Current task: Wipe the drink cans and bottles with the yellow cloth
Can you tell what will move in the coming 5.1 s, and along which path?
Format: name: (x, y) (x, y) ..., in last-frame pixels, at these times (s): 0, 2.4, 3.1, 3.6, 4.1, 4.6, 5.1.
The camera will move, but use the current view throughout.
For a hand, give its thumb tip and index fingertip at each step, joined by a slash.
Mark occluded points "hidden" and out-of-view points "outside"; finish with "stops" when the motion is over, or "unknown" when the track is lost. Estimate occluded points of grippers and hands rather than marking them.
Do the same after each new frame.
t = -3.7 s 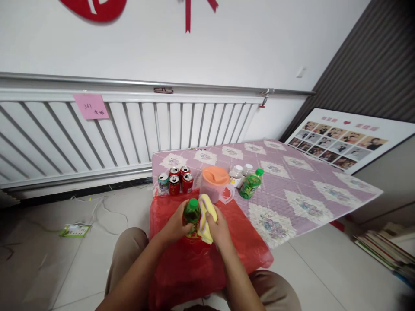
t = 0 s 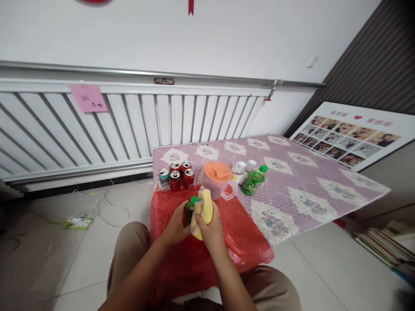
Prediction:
yellow cloth: (203, 212) (201, 210) (210, 205) (204, 209) (206, 221) (200, 220) (202, 235)
right hand: (198, 213)/(208, 198) (196, 213)/(209, 198) (203, 207)/(215, 194) (198, 209)/(206, 196) (204, 216)/(207, 205) (198, 219)/(202, 204) (201, 230)/(200, 216)

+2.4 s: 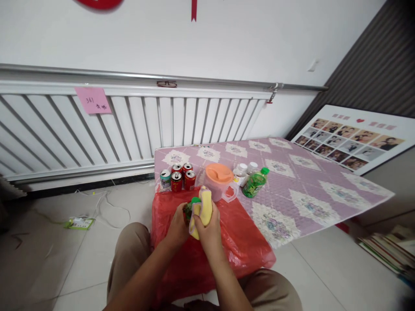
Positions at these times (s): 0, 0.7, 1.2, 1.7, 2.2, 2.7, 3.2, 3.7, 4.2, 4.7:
yellow cloth: (202, 212) (211, 207) (205, 210) (207, 222) (201, 221) (203, 236) (202, 239) (202, 232) (202, 235) (198, 239)
right hand: (197, 214)/(210, 200) (205, 209)/(216, 196) (199, 210)/(207, 198) (205, 217)/(209, 207) (199, 221)/(203, 205) (202, 231)/(201, 217) (201, 232)/(200, 223) (202, 230)/(204, 214) (203, 230)/(204, 216) (198, 234)/(198, 220)

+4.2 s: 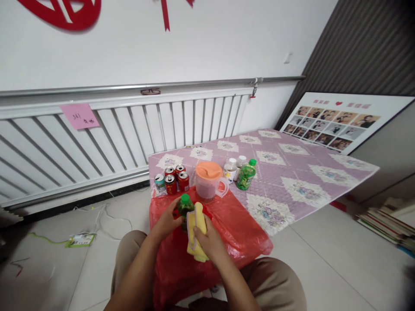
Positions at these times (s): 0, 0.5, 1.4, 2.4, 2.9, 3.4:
right hand: (196, 226)/(197, 213) (194, 231)/(193, 218) (194, 230)/(195, 216) (193, 227)/(197, 207) (191, 234)/(195, 217) (190, 231)/(194, 213)

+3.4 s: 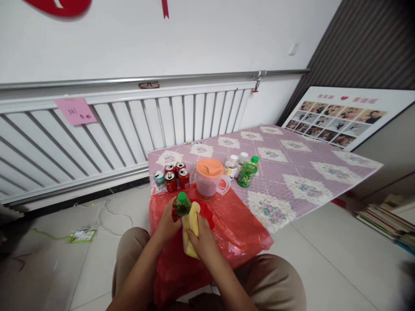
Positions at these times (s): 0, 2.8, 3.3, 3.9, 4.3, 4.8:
yellow cloth: (192, 230) (201, 228) (209, 226) (207, 221) (211, 236) (215, 252)
left hand: (183, 216)/(177, 197) (188, 215)/(176, 197) (186, 212)/(180, 197) (189, 219)/(187, 198) (186, 215)/(181, 195) (185, 211)/(178, 196)
right hand: (191, 230)/(195, 212) (205, 233)/(201, 215) (211, 224)/(211, 208) (204, 215)/(203, 203) (209, 216)/(201, 218) (216, 233)/(206, 237)

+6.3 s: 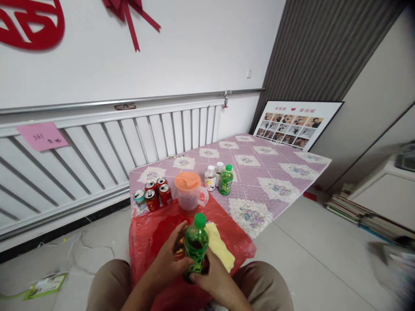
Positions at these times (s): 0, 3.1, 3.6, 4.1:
green bottle with green cap: (196, 247) (219, 186) (219, 185) (217, 181)
right hand: (192, 276)/(190, 244) (216, 197)/(222, 197) (215, 197)/(222, 197) (220, 196)/(226, 200)

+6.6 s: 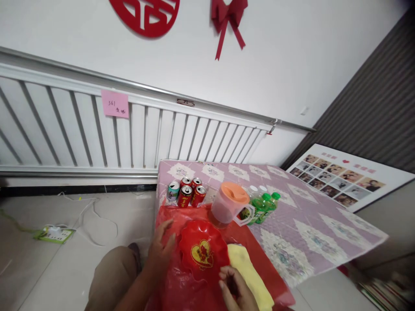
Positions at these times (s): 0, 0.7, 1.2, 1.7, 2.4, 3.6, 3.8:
red can with yellow lettering: (198, 196) (198, 196) (196, 197) (199, 211) (201, 233) (177, 195) (175, 194)
red scalloped plate with gold heart: (202, 251) (202, 251) (202, 251) (202, 251) (202, 251) (204, 238) (197, 232)
left hand: (172, 234)/(172, 222) (165, 188)/(164, 186) (170, 193)/(170, 190) (182, 209)/(185, 201) (198, 239)/(202, 216) (178, 199)/(173, 193) (175, 197)/(169, 190)
right hand: (220, 280)/(218, 273) (201, 201)/(200, 189) (195, 194)/(198, 187) (204, 215)/(196, 199) (214, 240)/(210, 221) (219, 268)/(214, 257) (209, 258)/(204, 249)

